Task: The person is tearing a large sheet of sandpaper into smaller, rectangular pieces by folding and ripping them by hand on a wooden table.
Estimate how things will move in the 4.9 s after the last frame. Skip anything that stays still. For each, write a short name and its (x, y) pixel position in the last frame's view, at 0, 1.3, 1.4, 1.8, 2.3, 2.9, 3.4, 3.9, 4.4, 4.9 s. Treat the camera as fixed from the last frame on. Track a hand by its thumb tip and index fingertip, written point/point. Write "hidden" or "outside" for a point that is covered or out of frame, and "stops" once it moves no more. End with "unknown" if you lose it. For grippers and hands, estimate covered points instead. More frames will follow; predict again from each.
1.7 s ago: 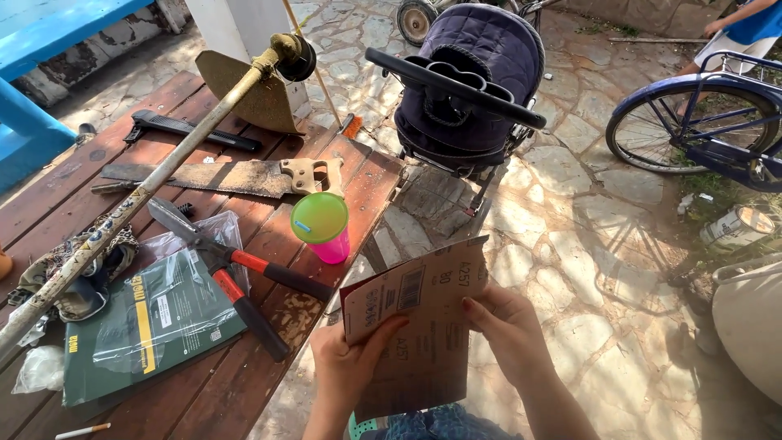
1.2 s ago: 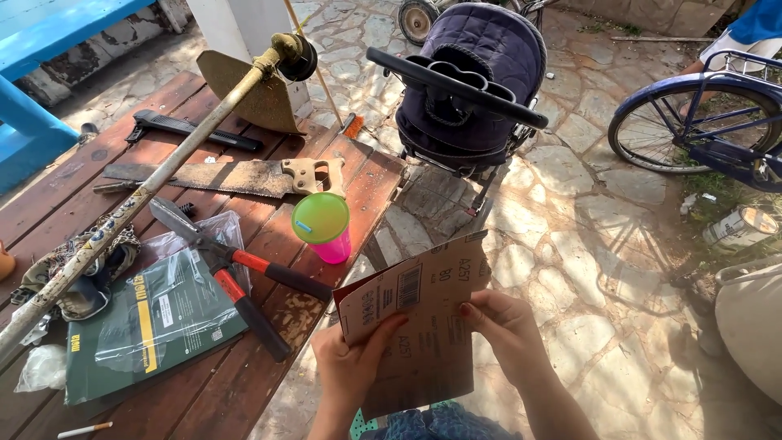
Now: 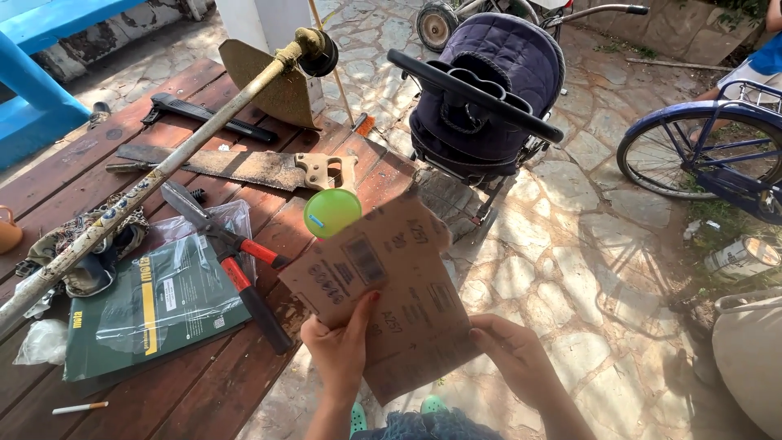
large dark red sandpaper sheet: (393, 297) (402, 305) (406, 312) (392, 304) (378, 293) (397, 307) (418, 308) (446, 316) (438, 301) (487, 293)
left hand: (386, 302)/(374, 296) (382, 306)/(373, 301) (386, 308)/(377, 303) (367, 296)/(358, 290) (347, 285)/(337, 279) (378, 301)/(374, 292) (399, 309)/(392, 298) (421, 317)/(413, 314) (403, 286)/(380, 274) (439, 341)/(408, 251)
right hand: (474, 330)/(460, 317) (458, 331)/(440, 322) (454, 334)/(435, 325) (449, 324)/(462, 352) (448, 329)/(449, 344) (465, 330)/(454, 322) (484, 314)/(479, 335) (490, 304)/(482, 304) (493, 324)/(492, 342) (560, 321)/(552, 331)

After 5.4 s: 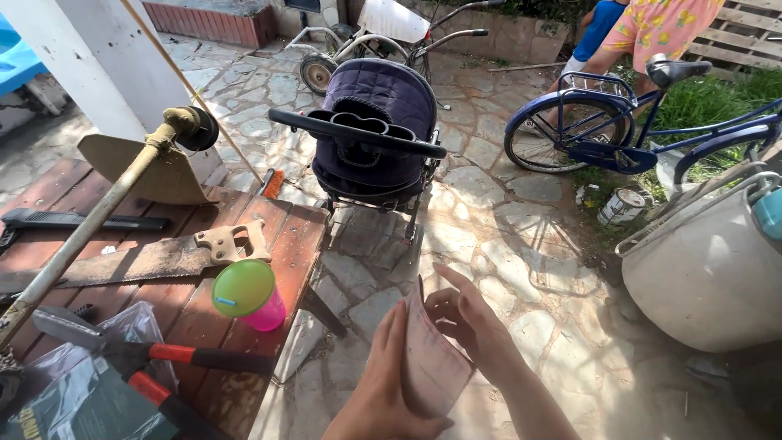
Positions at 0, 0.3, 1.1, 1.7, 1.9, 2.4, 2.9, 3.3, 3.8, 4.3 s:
large dark red sandpaper sheet: (430, 357) (395, 352) (416, 365) (399, 390) (390, 380) outside outside outside outside outside
left hand: (451, 416)/(396, 299) (425, 392)/(365, 287) (332, 405)/(337, 359) (310, 437)/(297, 420) outside outside outside outside outside outside
right hand: (464, 314)/(438, 270) (431, 344)/(426, 293) (497, 281)/(486, 271) (430, 271)/(422, 265) (411, 284)/(399, 276) (331, 331)/(314, 321) outside outside outside outside

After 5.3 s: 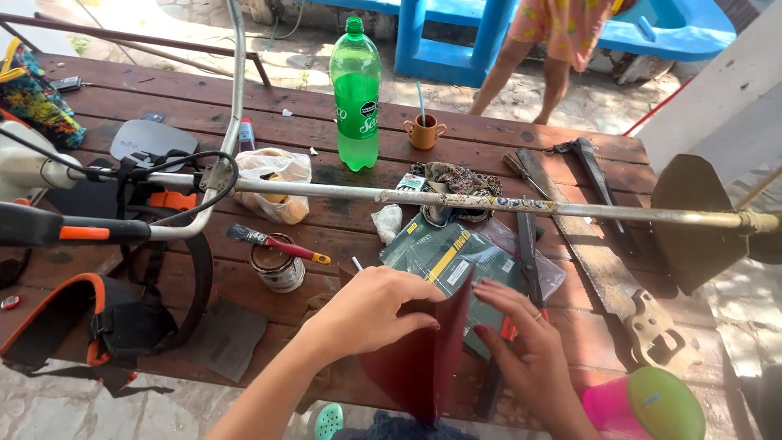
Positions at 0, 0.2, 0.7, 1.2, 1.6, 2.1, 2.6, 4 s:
large dark red sandpaper sheet: (425, 352) (434, 350) (422, 348) (419, 374) (414, 369) (403, 364) (378, 335) (344, 357)
narrow dark red sandpaper piece: hidden hidden hidden hidden hidden hidden (477, 362) (482, 301)
left hand: (437, 322)/(446, 307) (444, 303)/(427, 305) (437, 314)/(433, 317) (438, 314)/(443, 314) (435, 297)/(428, 302) (412, 325)/(421, 297) (406, 302)/(401, 296) (354, 283)/(354, 275)
right hand: (474, 327)/(472, 290) (468, 308)/(458, 294) (450, 311)/(437, 316) (450, 302)/(434, 315) (451, 290)/(433, 296) (430, 293)/(412, 296) (433, 271)/(422, 273) (515, 251)/(506, 245)

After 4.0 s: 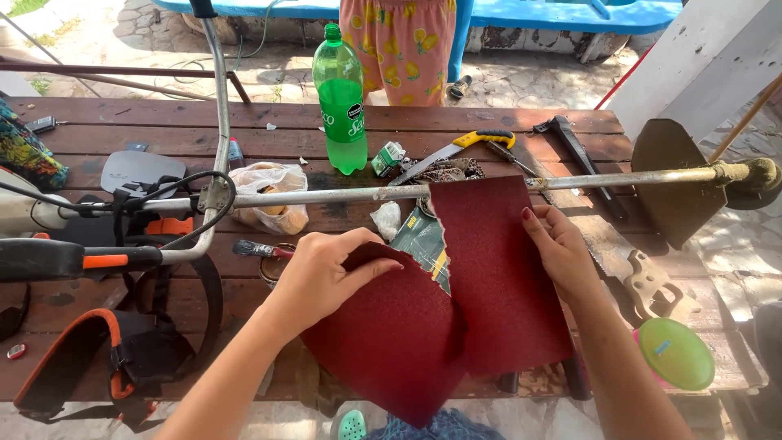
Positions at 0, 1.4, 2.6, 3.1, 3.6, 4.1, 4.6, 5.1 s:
large dark red sandpaper sheet: (385, 336) (441, 267) (451, 321) (435, 310) (422, 310) (425, 314) (429, 314) (417, 309)
narrow dark red sandpaper piece: (499, 275) (434, 249) stops
left hand: (385, 265)/(382, 258) (437, 310)/(417, 315) (421, 310)/(419, 311) (403, 303)/(401, 306) (389, 303)/(388, 306) (392, 308)/(392, 310) (400, 309)/(398, 314) (382, 304)/(381, 304)
right hand: (524, 223)/(514, 220) (453, 343)/(473, 246) (466, 316)/(464, 303) (465, 306)/(453, 288) (461, 300)/(457, 287) (474, 277)/(469, 276) (479, 272)/(477, 275) (452, 302)/(441, 292)

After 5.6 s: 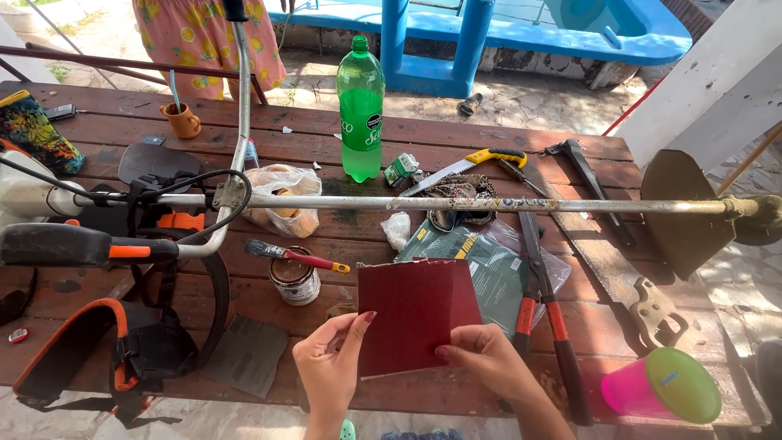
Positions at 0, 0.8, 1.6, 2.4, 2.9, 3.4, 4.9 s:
large dark red sandpaper sheet: (415, 318) (403, 290) (439, 304) (440, 347) (455, 314) (430, 322) (421, 306)
left hand: (369, 319)/(369, 316) (407, 324)/(361, 289) (404, 353)/(406, 312) (405, 328)/(415, 318) (412, 338)/(421, 321) (403, 351)/(407, 318) (447, 333)/(419, 301)
right hand: (435, 348)/(431, 354) (448, 330)/(439, 307) (490, 305)/(477, 297) (473, 324)/(465, 309) (505, 313)/(486, 278) (492, 298)/(458, 295) (465, 309)/(465, 289)

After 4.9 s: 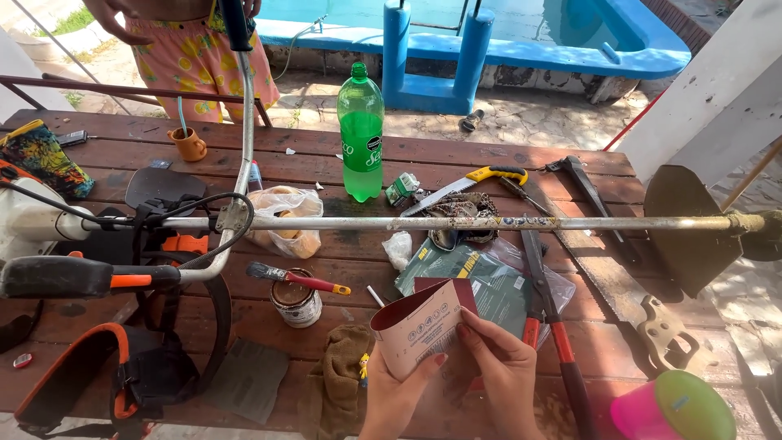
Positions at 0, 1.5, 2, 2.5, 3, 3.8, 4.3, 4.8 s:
large dark red sandpaper sheet: (418, 330) (444, 345) (439, 361) (446, 349) (445, 347) (452, 343) (455, 338) (443, 350)
left hand: (444, 358)/(417, 325) (406, 334)/(415, 330) (384, 332)/(392, 349) (414, 352)/(420, 371) (424, 360)/(425, 379) (430, 376)/(439, 389) (429, 382)/(420, 419) (408, 364)/(405, 393)
right hand: (462, 333)/(462, 313) (478, 324)/(476, 313) (467, 332)/(462, 325) (476, 324)/(475, 316) (477, 319)/(473, 317) (483, 320)/(477, 317) (487, 319)/(482, 312) (475, 331)/(469, 322)

